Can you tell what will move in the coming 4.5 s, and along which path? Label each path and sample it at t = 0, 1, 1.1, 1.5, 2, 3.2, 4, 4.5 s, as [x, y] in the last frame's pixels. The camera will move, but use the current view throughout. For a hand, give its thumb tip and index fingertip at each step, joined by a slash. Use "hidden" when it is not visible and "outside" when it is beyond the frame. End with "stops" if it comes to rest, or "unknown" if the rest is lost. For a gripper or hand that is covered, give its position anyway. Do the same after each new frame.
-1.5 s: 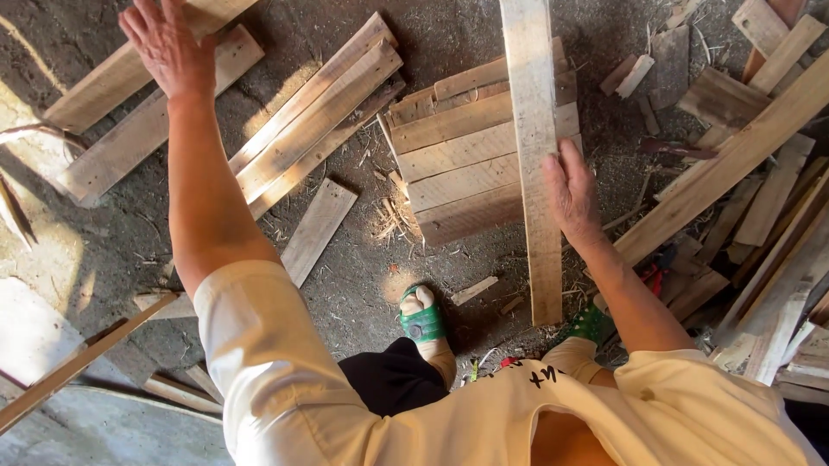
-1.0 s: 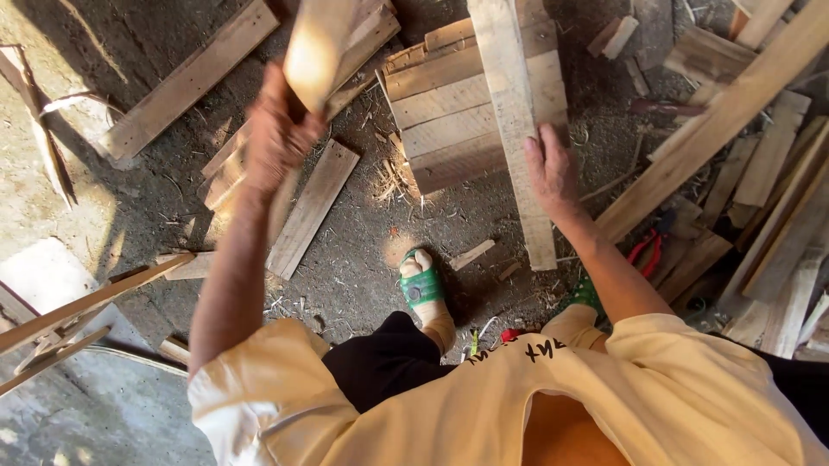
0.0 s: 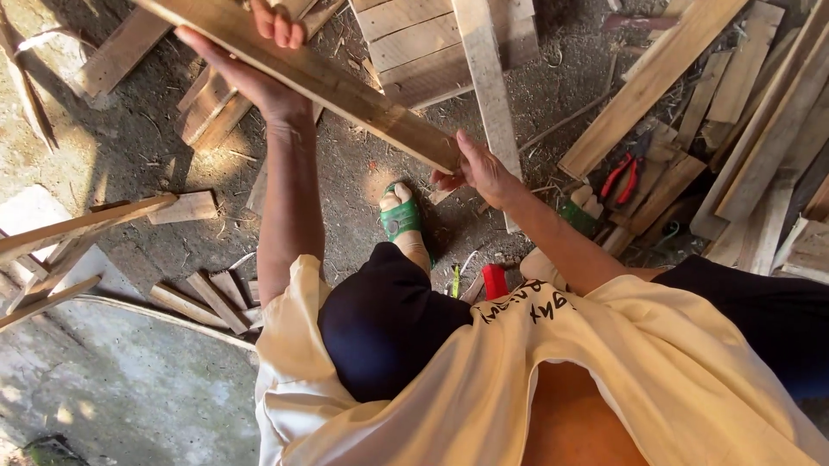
tan plank with nail holes: [291, 71] [370, 157] [370, 157] [366, 137] [290, 70] [179, 25] stops
thick plank with dark end: [220, 93] [220, 93] [220, 93] [220, 93] [220, 93] [274, 22] [228, 63] [311, 75]
left hand: [186, 48]/outside [301, 156]/[335, 135] [299, 156]/[336, 133] [373, 154]/[356, 149] [288, 66]/[294, 32] [287, 42]/[271, 13] [211, 54]/[212, 11] [306, 117]/[316, 86]
right hand: [465, 132]/[430, 152] [456, 157]/[447, 137] [454, 159]/[451, 136] [472, 129]/[479, 117] [499, 109]/[508, 70] [500, 123]/[511, 86] [495, 118]/[509, 104] [495, 117]/[507, 98]

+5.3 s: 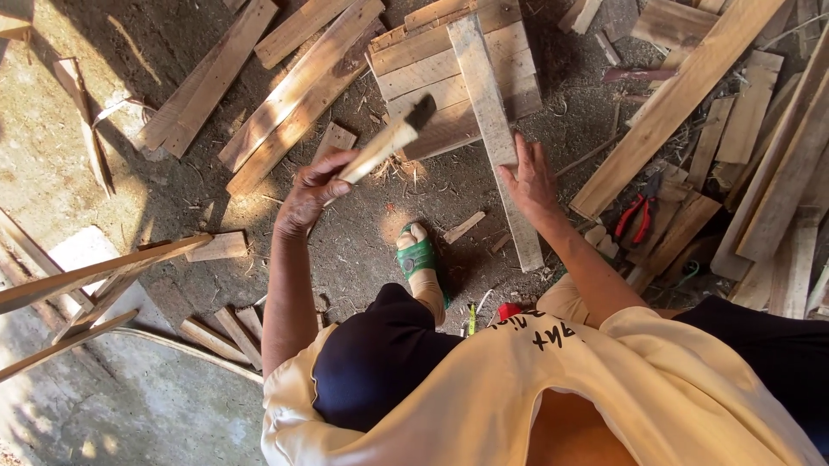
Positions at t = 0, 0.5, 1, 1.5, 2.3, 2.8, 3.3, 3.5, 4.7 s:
whitish weathered plank: [494, 142] [492, 146] [488, 149] [516, 137] [506, 134] [512, 138] [520, 133] [521, 135] [536, 116]
thick plank with dark end: [369, 155] [277, 34] outside [271, 31] stops
narrow orange-tan plank: [303, 28] [303, 28] [303, 28] outside [378, 132] [387, 183] [401, 187] stops
light brown plank: [301, 119] [301, 119] [301, 119] [301, 119] [301, 119] [301, 119] [301, 119] [256, 111] [157, 95]
left hand: [351, 183]/[356, 152] outside outside outside [390, 161]/[362, 124] [408, 220]/[376, 188] [301, 156]/[281, 130] [289, 149]/[268, 124] [315, 167]/[291, 141]
right hand: [501, 163]/[516, 130] [515, 143]/[521, 154] [507, 150]/[513, 149] [519, 126]/[504, 134] [504, 131]/[503, 127] [507, 138]/[508, 134] [510, 137]/[514, 129] [508, 137]/[512, 128] [533, 99]/[515, 106]

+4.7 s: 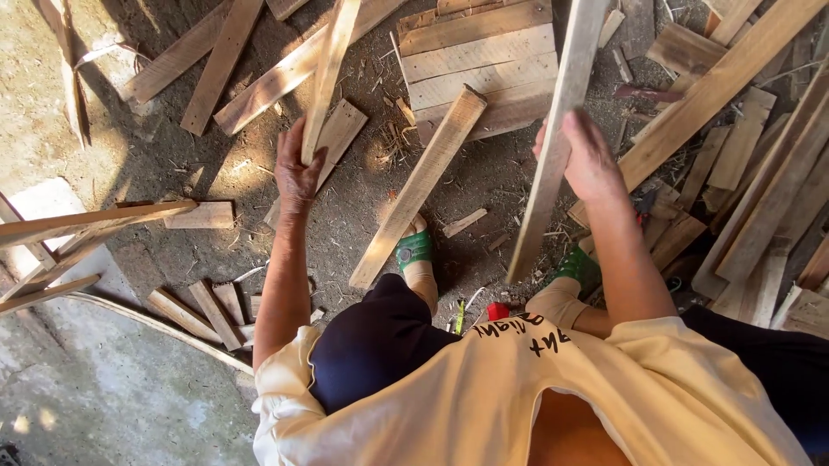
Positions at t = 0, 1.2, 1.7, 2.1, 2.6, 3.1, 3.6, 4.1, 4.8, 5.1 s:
whitish weathered plank: [560, 129] [343, 110] stops
narrow orange-tan plank: [420, 186] [420, 186] [420, 186] [420, 186] [436, 180] [407, 161] [415, 179] [423, 194] [330, 136] [306, 130]
light brown plank: [332, 71] [321, 79] [513, 119] [572, 144] [535, 174] [533, 176] [538, 181] [541, 177] stops
left hand: [327, 149]/[307, 119] [352, 154]/[323, 117] [463, 219]/[458, 178] [481, 218]/[486, 210] [443, 199]/[426, 158] [427, 177]/[397, 135] [432, 197]/[415, 160] [425, 197]/[435, 184] [204, 79]/[257, 46] [196, 105]/[238, 43]
right hand: [571, 114]/[549, 118] [342, 115]/[326, 74] [513, 121]/[497, 80] [530, 148]/[559, 121] [506, 183]/[539, 171] [504, 186]/[538, 170] [516, 183]/[547, 164] [517, 182]/[544, 166] [527, 180]/[514, 169] [451, 217]/[450, 182]

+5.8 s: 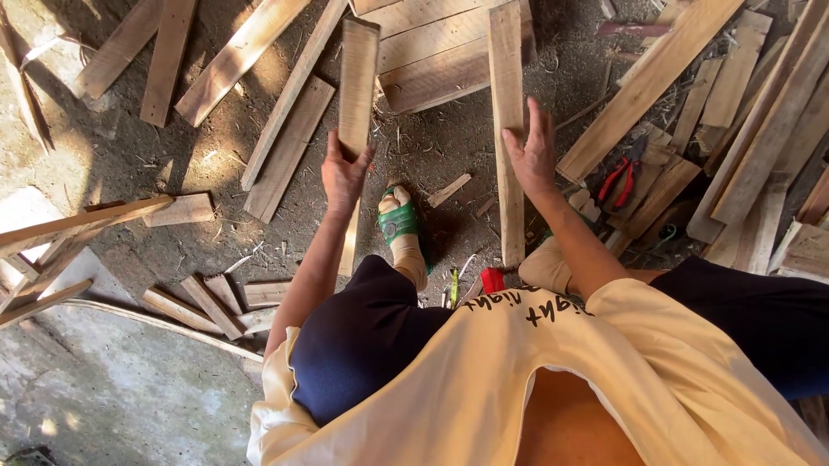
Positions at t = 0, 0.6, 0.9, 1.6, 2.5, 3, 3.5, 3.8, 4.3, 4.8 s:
narrow orange-tan plank: [352, 142] [371, 147] [368, 125] [349, 69] [400, 189] [413, 204] stops
light brown plank: [509, 129] [508, 126] [509, 128] [497, 106] [493, 119] [508, 141] [518, 136] [517, 137] [510, 140] [507, 141]
short wide grey-brown board: [290, 149] [290, 149] [290, 149] [290, 149] [290, 149] [290, 149] [290, 149] [292, 171] [351, 108] [438, 108]
left hand: [378, 142]/[348, 128] [397, 149]/[365, 130] [395, 133]/[359, 111] outside [397, 152]/[364, 146] [367, 118]/[352, 118] [312, 166]/[284, 154] [319, 164]/[284, 144] [363, 90]/[341, 51] [441, 108]/[436, 65]
right hand: [504, 130]/[526, 98] [500, 127]/[518, 109] [501, 127]/[518, 110] [488, 112]/[511, 82] [478, 134]/[501, 115] [491, 122]/[520, 90] [508, 108]/[528, 75] [505, 108]/[528, 76] [502, 107]/[523, 69] [536, 75]/[552, 47]

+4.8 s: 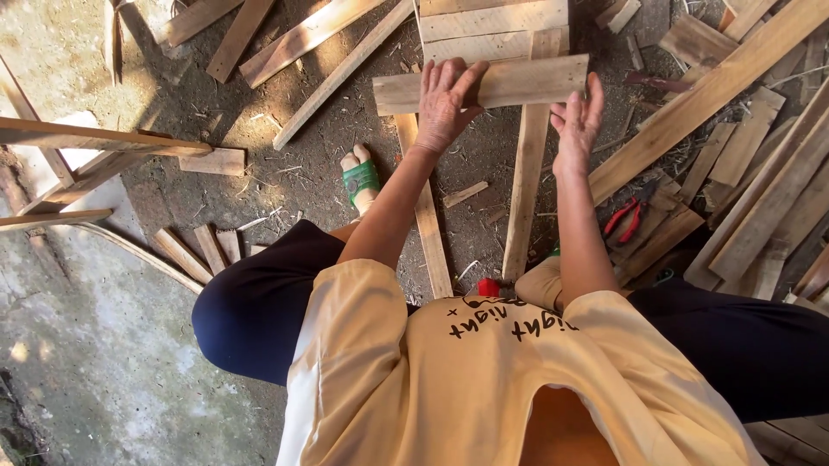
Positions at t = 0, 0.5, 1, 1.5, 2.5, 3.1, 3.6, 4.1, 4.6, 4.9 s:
tan plank with nail holes: [240, 36] [240, 36] [240, 36] [240, 36] [271, 17] [272, 33] [330, 81] [339, 60] [328, 74] [339, 88]
grey-brown saw-marked plank: [201, 18] [201, 18] [201, 18] [201, 18] outside hidden hidden [313, 67] [316, 24] outside
short wide grey-brown board: [481, 84] [327, 84] [347, 76] [347, 76] [347, 76] [347, 76] [347, 76] [347, 76] [347, 76] hidden
left hand: [480, 107]/[487, 61] [341, 102]/[318, 76] [257, 34]/outside [281, 23]/outside [300, 9]/outside [289, 35]/[264, 12] [339, 88]/[325, 75] [331, 81]/[324, 68] [311, 45]/[304, 54] outside
right hand: [575, 93]/[596, 72] [531, 92]/[565, 58] [533, 67]/[543, 45] [556, 29]/[550, 23] [537, 16]/[528, 10] [514, 12]/[504, 6] [512, 11]/[497, 16] [566, 34]/[547, 34] [611, 47]/[599, 41] [552, 57]/[548, 50]

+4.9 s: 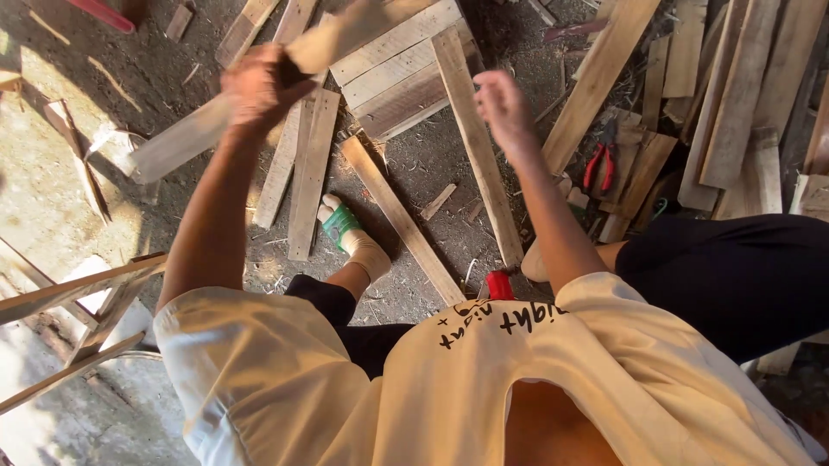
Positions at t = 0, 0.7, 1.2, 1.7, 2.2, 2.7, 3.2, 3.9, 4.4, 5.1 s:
grey-brown saw-marked plank: [269, 80] [351, 118] [358, 108] [346, 115] [350, 110] [345, 113] [342, 109] [351, 103] [347, 104] [365, 99]
left hand: [317, 89]/[290, 64] [389, 112]/[378, 68] [396, 120]/[389, 67] [432, 114]/[424, 66] [427, 114]/[428, 66] [432, 112]/[430, 64] [427, 106]/[430, 64] [423, 101]/[431, 60] [415, 96]/[429, 57] [417, 96]/[437, 53]
right hand: [481, 87]/[475, 82] [461, 118]/[478, 90] [469, 71]/[472, 56] [464, 80]/[459, 45] [465, 78]/[461, 44] [453, 87]/[445, 39] [452, 87]/[445, 39] [447, 117]/[473, 80] [448, 130]/[478, 95] [457, 124]/[488, 92]

